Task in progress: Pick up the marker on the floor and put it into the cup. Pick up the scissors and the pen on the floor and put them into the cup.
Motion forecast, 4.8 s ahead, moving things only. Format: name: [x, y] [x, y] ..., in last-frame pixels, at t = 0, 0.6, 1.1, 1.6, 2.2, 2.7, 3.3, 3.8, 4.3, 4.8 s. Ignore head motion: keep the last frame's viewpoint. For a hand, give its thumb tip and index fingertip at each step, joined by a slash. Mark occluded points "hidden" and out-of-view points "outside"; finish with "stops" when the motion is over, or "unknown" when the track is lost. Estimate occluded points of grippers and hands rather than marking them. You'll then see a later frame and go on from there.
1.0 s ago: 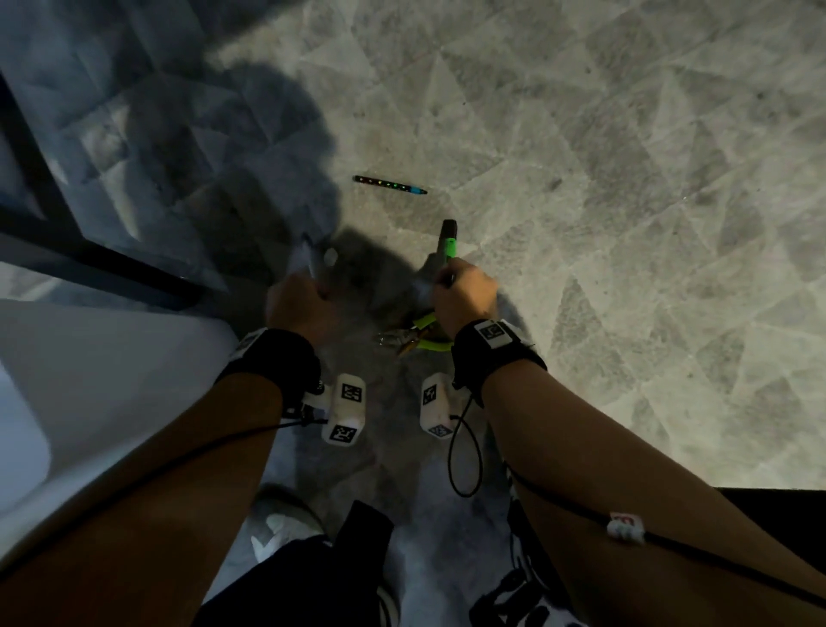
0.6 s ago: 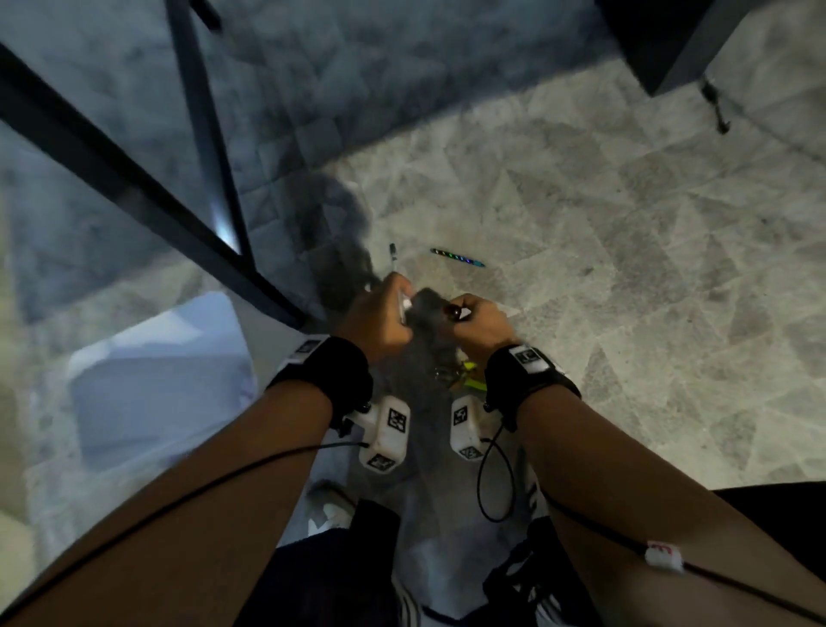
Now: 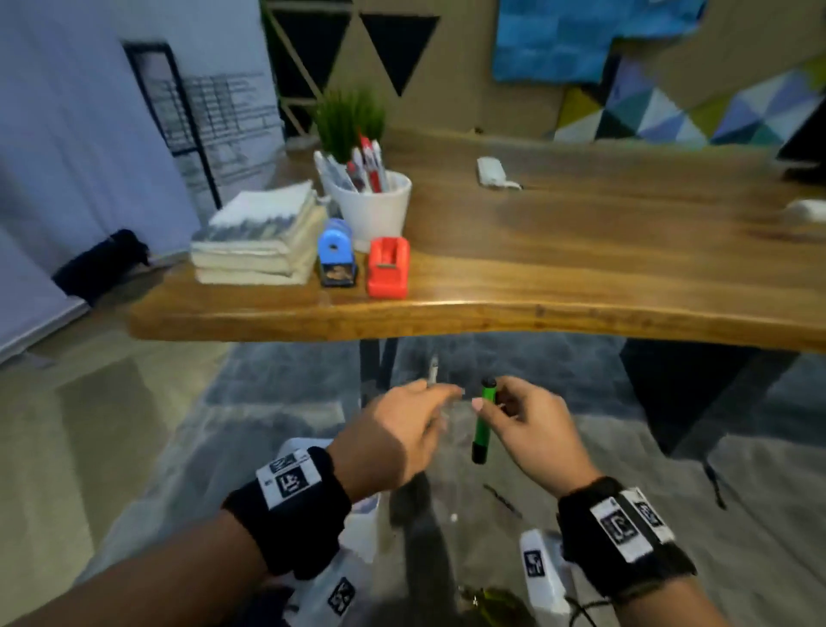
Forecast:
green marker with black cap: [484, 421] [444, 352] [462, 326] hidden hidden [392, 188] hidden hidden hidden hidden
white pen: [432, 374] [349, 70] hidden hidden hidden hidden hidden hidden hidden hidden
black pen with colored dots: [502, 500] [502, 500] [502, 500] [502, 500] [502, 500] [502, 500] [502, 500] [502, 500] [501, 497] [517, 518]
left hand: [443, 421]/[463, 387] [356, 123]/[382, 116] [363, 164]/[384, 100] unknown
right hand: [472, 400]/[485, 405] [431, 335]/[437, 332] [448, 307]/[456, 298] unknown

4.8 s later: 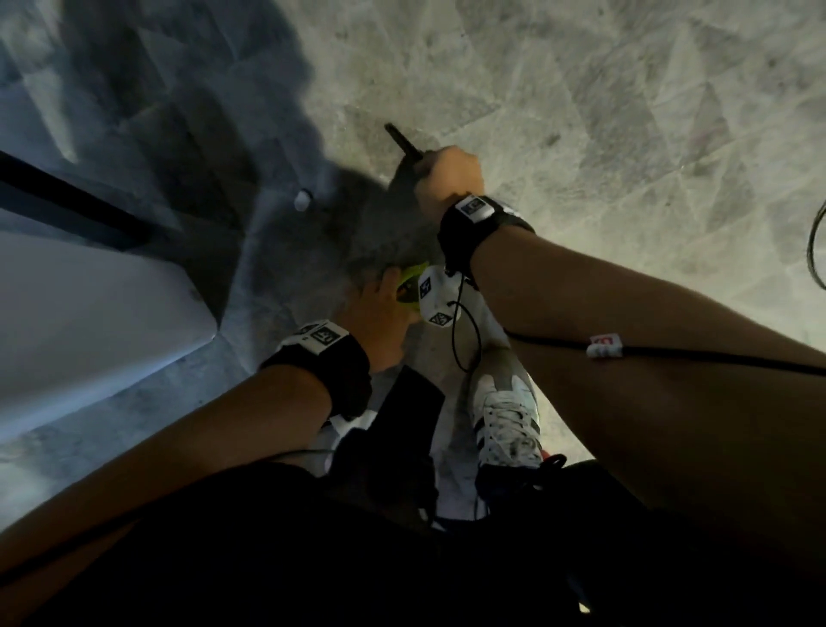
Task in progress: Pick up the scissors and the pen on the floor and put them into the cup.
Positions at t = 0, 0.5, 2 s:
black pen with colored dots: [407, 145] [422, 211] hidden
plier-like scissors with yellow-green handles: [408, 284] [340, 261] hidden
left hand: [404, 351]/[414, 309] [360, 288]/[373, 272] unknown
right hand: [427, 182]/[424, 173] [403, 239]/[402, 232] unknown

